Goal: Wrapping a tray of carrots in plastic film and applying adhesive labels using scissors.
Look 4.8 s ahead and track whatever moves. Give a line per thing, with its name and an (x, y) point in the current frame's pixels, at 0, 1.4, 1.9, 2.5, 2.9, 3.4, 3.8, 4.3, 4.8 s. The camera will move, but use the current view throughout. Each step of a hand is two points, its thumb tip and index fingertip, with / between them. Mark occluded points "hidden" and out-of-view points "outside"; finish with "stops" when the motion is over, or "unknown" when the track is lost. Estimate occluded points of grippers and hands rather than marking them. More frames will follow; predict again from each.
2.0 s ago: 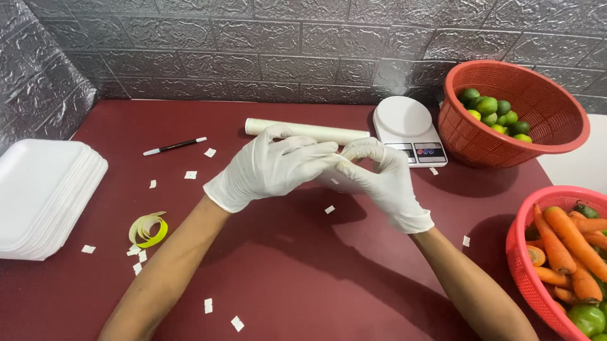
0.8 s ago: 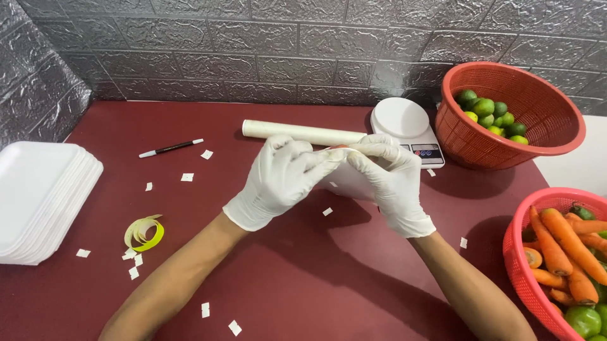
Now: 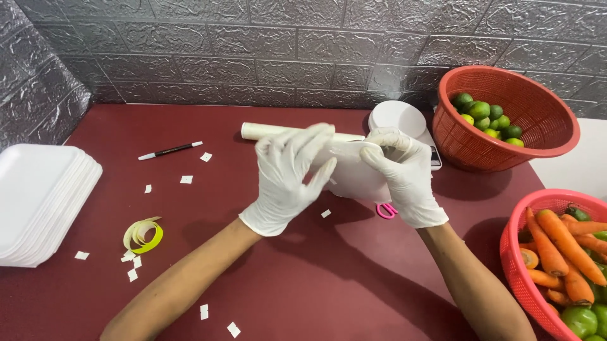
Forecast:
white foam tray of carrots in plastic film: (357, 170) (352, 182) (355, 182) (369, 177) (349, 166) (349, 171) (348, 177) (344, 181) (347, 183)
left hand: (335, 156)/(331, 131) (343, 155)/(331, 150) (321, 158)/(335, 161) (351, 182)/(353, 149) (332, 171)/(329, 124) (328, 171)/(325, 142) (341, 183)/(338, 151) (328, 154)/(331, 164) (336, 183)/(324, 180)
right hand: (359, 150)/(366, 145) (347, 166)/(341, 150) (342, 160)/(343, 153) (350, 156)/(355, 146) (363, 154)/(366, 145) (358, 163)/(360, 149) (350, 165)/(350, 154) (347, 164)/(352, 156) (345, 171)/(351, 164)

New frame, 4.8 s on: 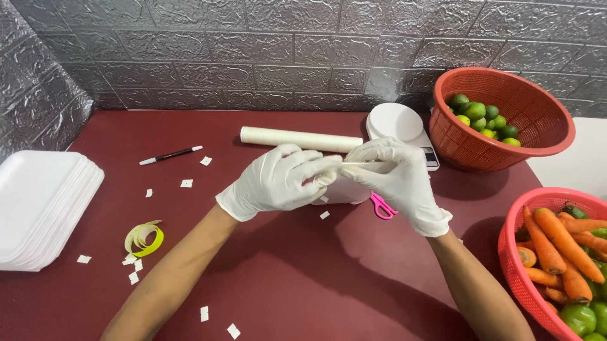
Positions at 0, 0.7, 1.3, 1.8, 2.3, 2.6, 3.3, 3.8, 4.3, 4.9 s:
left hand: (332, 183)/(320, 180) (325, 166)/(331, 158) (334, 178)/(330, 171) (337, 167)/(338, 153) (339, 177)/(339, 160) (341, 170)/(340, 153) (338, 167)/(339, 144) (345, 172)/(341, 152) (327, 165)/(340, 147) (329, 163)/(342, 145)
right hand: (341, 171)/(347, 165) (340, 169)/(349, 160) (338, 181)/(351, 164) (340, 174)/(350, 165) (361, 170)/(362, 159) (358, 172)/(357, 156) (372, 159)/(361, 149) (345, 170)/(346, 158) (367, 167)/(363, 166) (384, 152)/(358, 146)

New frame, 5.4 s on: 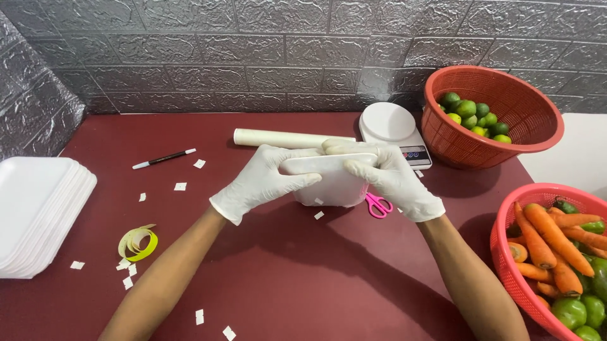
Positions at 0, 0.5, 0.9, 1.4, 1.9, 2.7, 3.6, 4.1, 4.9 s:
white foam tray of carrots in plastic film: (330, 178) (329, 176) (328, 176) (331, 181) (323, 172) (316, 187) (302, 136) (305, 138) (320, 146)
left hand: (321, 182)/(324, 154) (319, 176)/(322, 150) (317, 175)/(321, 152) (323, 181)/(327, 156) (304, 173)/(306, 153) (309, 201)/(313, 150) (274, 125)/(259, 113) (274, 121)/(263, 117) (301, 136)/(282, 122)
right hand: (353, 165)/(333, 145) (356, 164)/(351, 157) (351, 151)/(338, 154) (341, 169)/(339, 154) (354, 153)/(342, 126) (315, 177)/(317, 164) (361, 141)/(366, 122) (354, 145)/(361, 113) (371, 137)/(363, 131)

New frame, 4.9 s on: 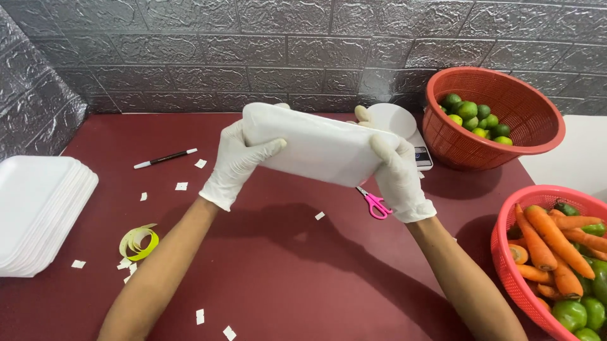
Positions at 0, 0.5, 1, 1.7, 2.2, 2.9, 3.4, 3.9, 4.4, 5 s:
white foam tray of carrots in plastic film: (321, 145) (324, 152) (309, 121) (329, 154) (324, 178) (318, 205) (317, 213) stops
roll of yellow adhesive labels: (139, 243) (139, 243) (139, 243) (139, 243) (139, 243) (139, 243) (139, 243) (139, 243) (152, 249) (198, 231)
left hand: (302, 135)/(283, 121) (310, 153)/(291, 130) (266, 112)/(260, 112) (309, 181)/(300, 140) (294, 175)/(306, 138) (242, 195)/(285, 160) (164, 179)/(168, 152) (175, 213)/(172, 178) (148, 256)/(151, 230) (205, 227)/(208, 216)
right hand: (372, 137)/(364, 130) (357, 149)/(359, 140) (402, 125)/(373, 104) (394, 123)/(346, 135) (353, 135)/(321, 145) (352, 155)/(342, 159) (334, 180)/(335, 179) (337, 183)/(336, 183) (331, 192)/(334, 172) (350, 207)/(356, 169)

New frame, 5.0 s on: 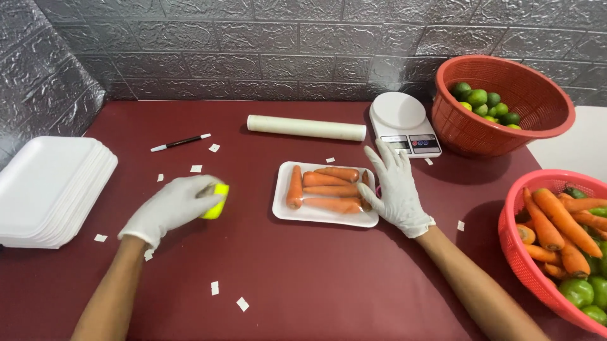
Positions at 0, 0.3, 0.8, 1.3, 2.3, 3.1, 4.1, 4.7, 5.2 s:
roll of yellow adhesive labels: (214, 200) (261, 166) (228, 153) (228, 153) (197, 160) (175, 158) (175, 158) (175, 158) (182, 158)
left hand: (220, 200)/(221, 192) (263, 156)/(274, 146) (205, 189)/(200, 165) (170, 223)/(174, 215) (192, 174)/(191, 171) (147, 159)/(150, 164) (255, 185)/(236, 199) (226, 180)/(215, 175) (186, 163)/(188, 167)
right hand: (358, 186)/(365, 149) (368, 179)/(369, 148) (422, 157)/(391, 140) (437, 149)/(392, 141) (402, 171)/(408, 190) (389, 184)/(403, 189) (382, 179)/(391, 198) (373, 186)/(374, 193) (348, 224)/(362, 206)

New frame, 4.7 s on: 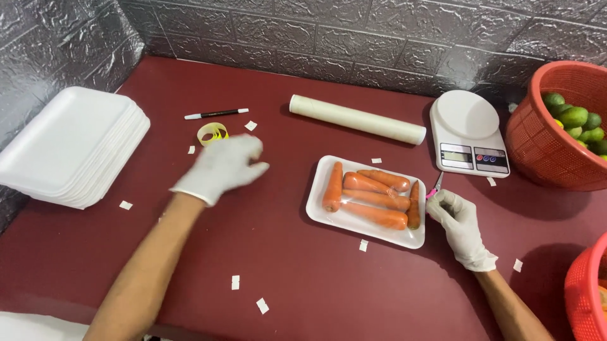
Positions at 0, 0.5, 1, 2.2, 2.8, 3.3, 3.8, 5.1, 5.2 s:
roll of yellow adhesive labels: (212, 134) (219, 137) (244, 141) (291, 171) (312, 200) (312, 203) (309, 199) (308, 205) (308, 206)
pink-handled scissors: (434, 189) (434, 189) (434, 189) (431, 194) (369, 258) (358, 248) (338, 235) (340, 240) (340, 241)
left hand: (262, 169)/(251, 161) (221, 143)/(223, 147) (243, 139)/(238, 102) (303, 174)/(300, 167) (330, 202)/(334, 195) (331, 207)/(330, 205) (323, 204)/(326, 188) (329, 213)/(332, 196) (329, 213)/(332, 196)
right hand: (425, 203)/(425, 212) (390, 243)/(412, 226) (438, 199)/(436, 192) (430, 198)/(436, 179) (362, 263)/(359, 247) (350, 262)/(345, 248) (332, 249)/(325, 224) (336, 257)/(333, 252) (342, 259)/(332, 251)

